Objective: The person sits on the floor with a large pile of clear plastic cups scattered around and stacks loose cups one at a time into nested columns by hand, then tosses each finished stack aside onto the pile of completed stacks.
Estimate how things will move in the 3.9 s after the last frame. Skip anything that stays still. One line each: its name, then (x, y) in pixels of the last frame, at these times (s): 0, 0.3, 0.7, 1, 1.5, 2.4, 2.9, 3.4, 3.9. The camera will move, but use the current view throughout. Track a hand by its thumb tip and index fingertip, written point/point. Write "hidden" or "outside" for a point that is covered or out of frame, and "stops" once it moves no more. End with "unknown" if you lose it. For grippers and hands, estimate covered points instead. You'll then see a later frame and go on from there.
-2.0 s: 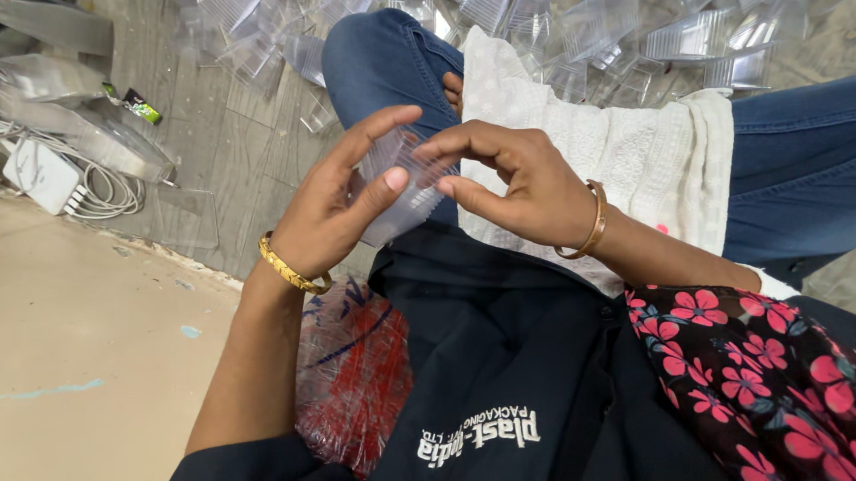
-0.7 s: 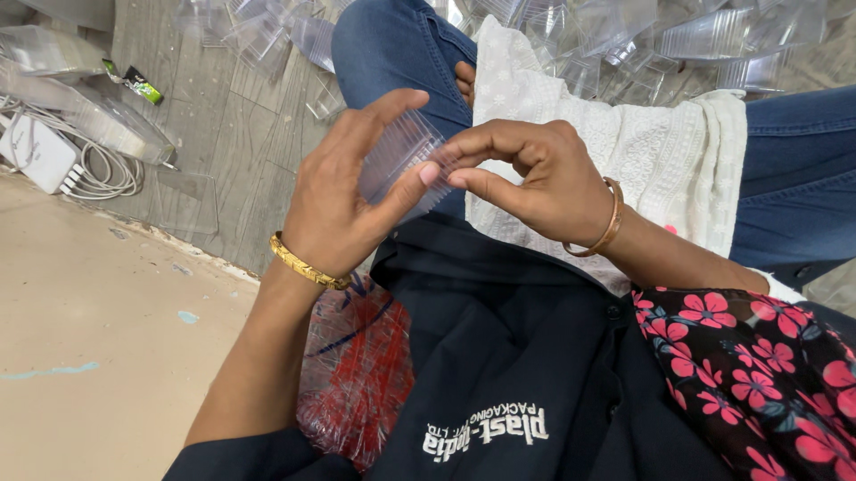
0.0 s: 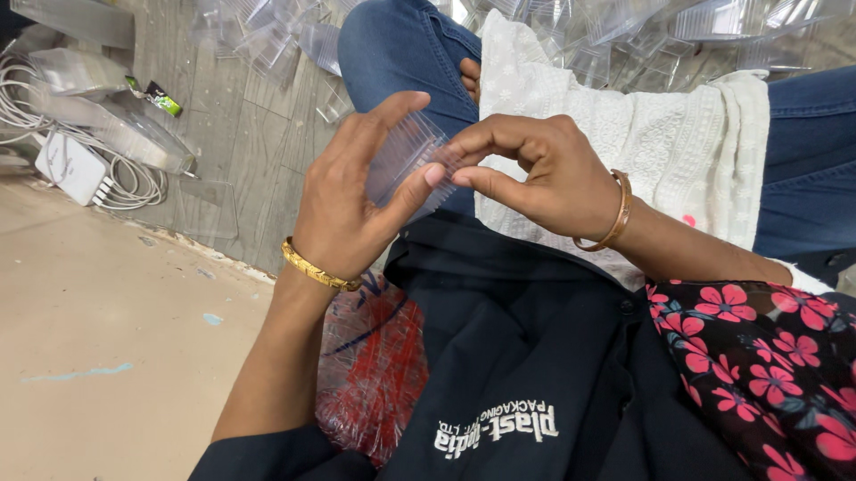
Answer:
stack of clear plastic cups: (408, 160) (408, 161) (409, 162) (410, 161) (374, 167) (388, 169) (410, 143) (414, 145) (415, 160)
left hand: (441, 173)/(415, 96) (443, 171)/(417, 96) (444, 177)/(417, 86) (443, 176)/(419, 87) (397, 150)/(376, 108) (394, 166)/(365, 71) (408, 149)/(387, 89) (416, 154)/(392, 90) (434, 163)/(424, 90)
right hand: (464, 177)/(450, 157) (464, 177)/(450, 157) (465, 175)/(452, 155) (464, 181)/(452, 153) (497, 121)/(494, 99) (515, 94)/(521, 70) (457, 172)/(453, 83) (454, 166)/(451, 92) (454, 177)/(440, 132)

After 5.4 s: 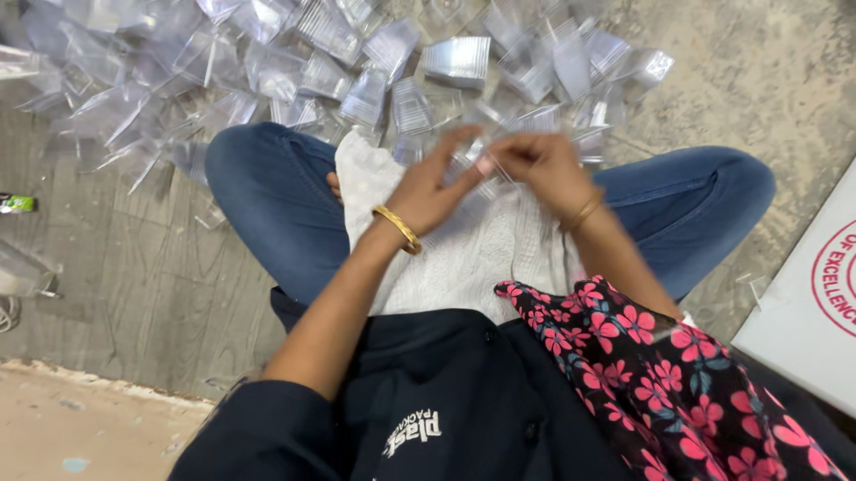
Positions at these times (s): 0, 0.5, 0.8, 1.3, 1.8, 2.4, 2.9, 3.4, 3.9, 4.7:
stack of clear plastic cups: (471, 171) (438, 130) (462, 152) (468, 151) (457, 139) (453, 143) (455, 155) (465, 171) (457, 193) (439, 148)
short stack of clear cups: hidden (548, 50) (552, 80) (562, 53) (571, 65) (581, 85) (575, 89) (532, 117) (488, 158) hidden
left hand: (485, 162)/(474, 129) (412, 81)/(428, 84) (468, 114)/(464, 111) (472, 116)/(477, 108) (448, 96)/(457, 88) (455, 101)/(459, 90) (460, 117)/(460, 98) (483, 141)/(486, 103) (459, 160)/(475, 133) (383, 114)/(402, 69)
right hand: (497, 159)/(489, 154) (520, 104)/(532, 70) (564, 97)/(569, 96) (557, 83)/(556, 77) (552, 95)/(582, 75) (595, 103)/(641, 58) (589, 107)/(631, 57) (549, 133)/(554, 92) (519, 179)/(512, 168) (452, 234)/(486, 158)

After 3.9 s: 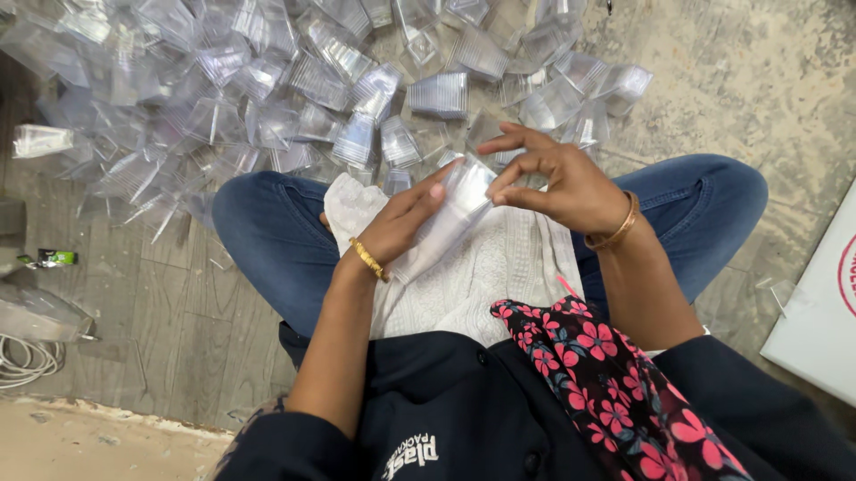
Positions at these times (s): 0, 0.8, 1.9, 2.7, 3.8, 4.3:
stack of clear plastic cups: (444, 220) (422, 180) (439, 216) (439, 212) outside hidden
left hand: (442, 190)/(459, 162) (365, 155)/(383, 110) (400, 162)/(430, 144) (404, 170)/(433, 148) (397, 140)/(402, 134) (399, 138)/(402, 128)
right hand: (501, 203)/(494, 193) (443, 259)/(466, 186) (449, 300)/(457, 174) (437, 290)/(459, 160) outside (547, 52)/(547, 46)

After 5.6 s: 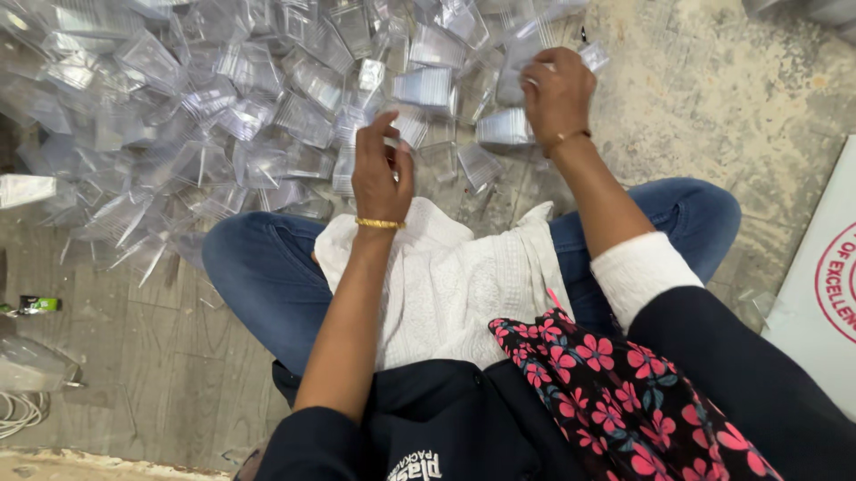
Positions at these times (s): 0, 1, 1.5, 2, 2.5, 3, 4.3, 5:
stack of clear plastic cups: hidden (459, 168) (433, 177) (431, 177) (426, 206) (431, 200) (432, 193) (477, 216)
clear plastic cup: hidden (495, 159) (550, 149) (551, 153) hidden hidden hidden hidden
short stack of clear cups: hidden hidden (481, 166) (481, 166) (481, 166) (481, 166) (479, 162) (496, 198)
left hand: (402, 145)/(394, 114) (469, 175)/(465, 141) (436, 163)/(438, 143) (436, 157)/(434, 169) (431, 179)/(436, 182) (442, 168)/(444, 168) (438, 163)/(446, 154) (484, 194)/(488, 185)
right hand: (525, 86)/(523, 77) (507, 169)/(506, 165) (569, 149)/(571, 142) (565, 151)/(567, 142) (497, 215)/(505, 197) (533, 194)/(543, 168) (498, 170)/(491, 162) (507, 189)/(497, 182)

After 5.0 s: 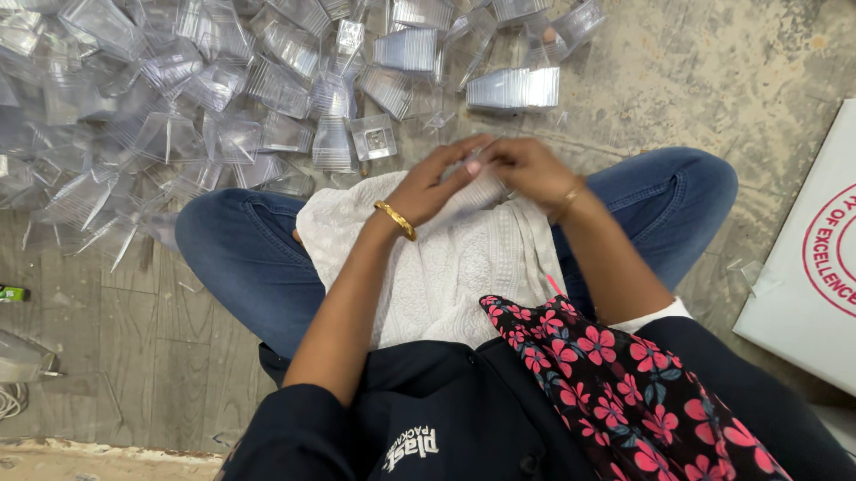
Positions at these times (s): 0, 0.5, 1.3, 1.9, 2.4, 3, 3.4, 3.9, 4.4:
stack of clear plastic cups: (465, 190) (420, 168) (478, 165) (485, 172) (449, 192) (442, 201) (430, 163) (451, 176) (754, 5)
ribbed column of clear cups: (512, 88) (512, 88) (502, 92) (496, 153) hidden hidden hidden hidden hidden
left hand: (472, 166)/(476, 157) (414, 146)/(412, 118) (468, 136)/(471, 121) (480, 151)/(480, 124) (431, 139)/(457, 131) (398, 136)/(455, 125) (383, 131)/(413, 96) (414, 128)/(459, 122) (402, 124)/(411, 116)
right hand: (495, 161)/(486, 154) (447, 120)/(433, 126) (521, 94)/(514, 88) (511, 125)/(510, 120) (495, 151)/(495, 147) (490, 147)/(473, 138) (487, 189)/(487, 139) (457, 223)/(445, 149) outside/(770, 1)

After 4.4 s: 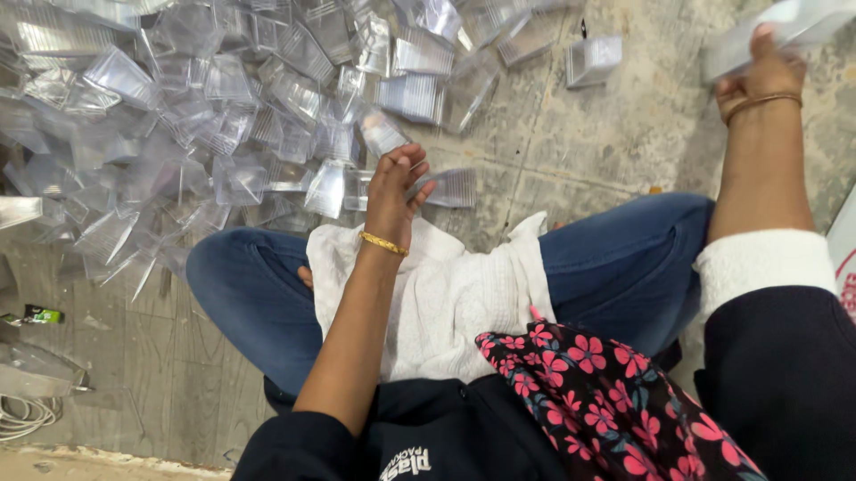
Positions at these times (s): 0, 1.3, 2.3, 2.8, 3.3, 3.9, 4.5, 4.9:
stack of clear plastic cups: (776, 33) outside stops
stack of clear plastic cups: hidden hidden (404, 197) (429, 194) (415, 177) (454, 193) (435, 197) (414, 194)
short stack of clear cups: hidden hidden hidden (547, 51) (547, 51) (547, 51) (449, 160) hidden
clear plastic cup: hidden hidden hidden hidden hidden (458, 90) (458, 90) (487, 75)
left hand: (405, 159)/(415, 149) (452, 117)/(442, 76) (389, 163)/(396, 169) (431, 175)/(436, 141) (411, 170)/(414, 139) (450, 163)/(458, 159) (431, 168)/(437, 139) (413, 178)/(418, 150)
right hand: (774, 13)/(799, 23) (531, 87)/(531, 46) (483, 83)/(474, 53) (471, 132)/(477, 107) (440, 91)/(436, 74) (504, 123)/(504, 117) (456, 134)/(446, 133) (473, 82)/(473, 46)

